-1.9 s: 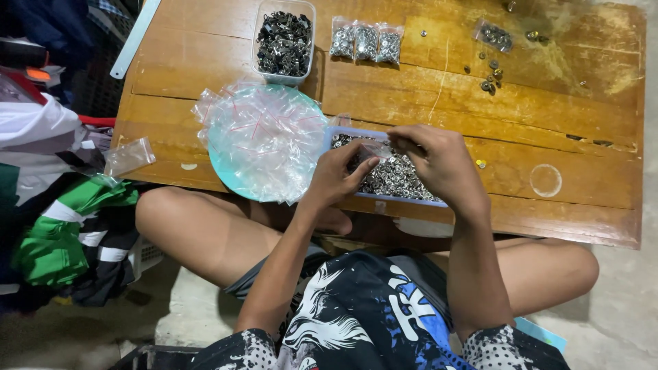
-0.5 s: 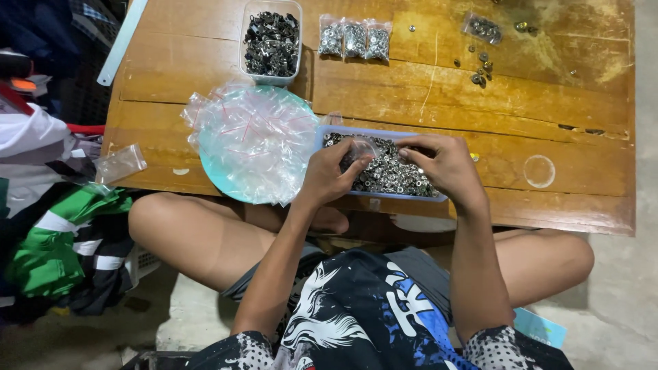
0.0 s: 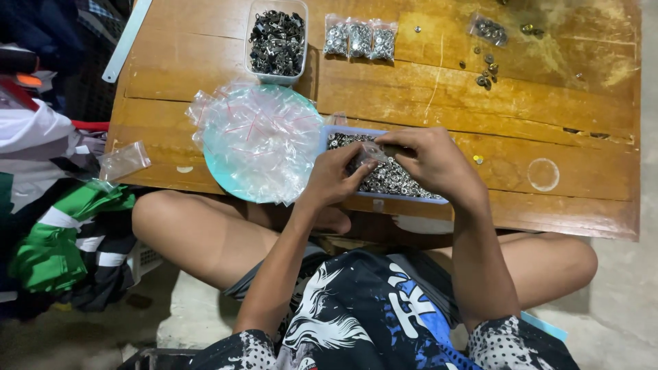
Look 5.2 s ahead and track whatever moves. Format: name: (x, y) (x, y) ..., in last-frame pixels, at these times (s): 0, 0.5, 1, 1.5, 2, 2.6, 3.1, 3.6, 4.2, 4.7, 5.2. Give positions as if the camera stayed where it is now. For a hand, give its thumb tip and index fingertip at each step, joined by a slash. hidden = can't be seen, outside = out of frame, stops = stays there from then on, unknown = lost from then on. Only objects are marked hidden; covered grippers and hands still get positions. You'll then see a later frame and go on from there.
left hand: (373, 167)/(370, 155) (373, 159)/(365, 149) (380, 162)/(368, 152) (377, 158)/(363, 160) (389, 162)/(376, 160) (385, 168)/(383, 154) (381, 168)/(386, 146) (386, 168)/(385, 142) (384, 155)/(383, 144) (383, 152)/(381, 144) (374, 148)/(375, 141)
right hand: (392, 154)/(378, 142) (413, 170)/(408, 160) (397, 171)/(389, 158) (406, 161)/(400, 152) (403, 142)/(398, 131) (393, 151)/(379, 141) (418, 143)/(408, 132) (391, 171)/(391, 152) (393, 169)/(388, 159) (400, 161)/(393, 153) (403, 163)/(395, 154)

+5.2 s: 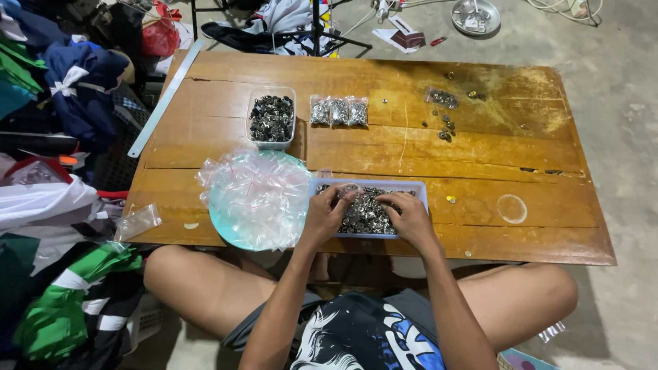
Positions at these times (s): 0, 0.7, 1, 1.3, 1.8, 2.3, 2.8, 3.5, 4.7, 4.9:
left hand: (354, 194)/(355, 189) (359, 194)/(354, 192) (359, 194)/(353, 192) (359, 195)/(353, 192) (358, 195)/(353, 193) (361, 196)/(355, 193) (361, 196)/(356, 193) (369, 212)/(362, 199) (365, 208)/(362, 195) (363, 209)/(361, 193)
right hand: (383, 207)/(375, 200) (381, 206)/(377, 195) (371, 214)/(368, 204) (378, 206)/(375, 196) (382, 205)/(376, 197) (385, 203)/(379, 196) (383, 202)/(378, 192) (370, 191)/(366, 183) (359, 203)/(352, 191) (363, 200)/(354, 185)

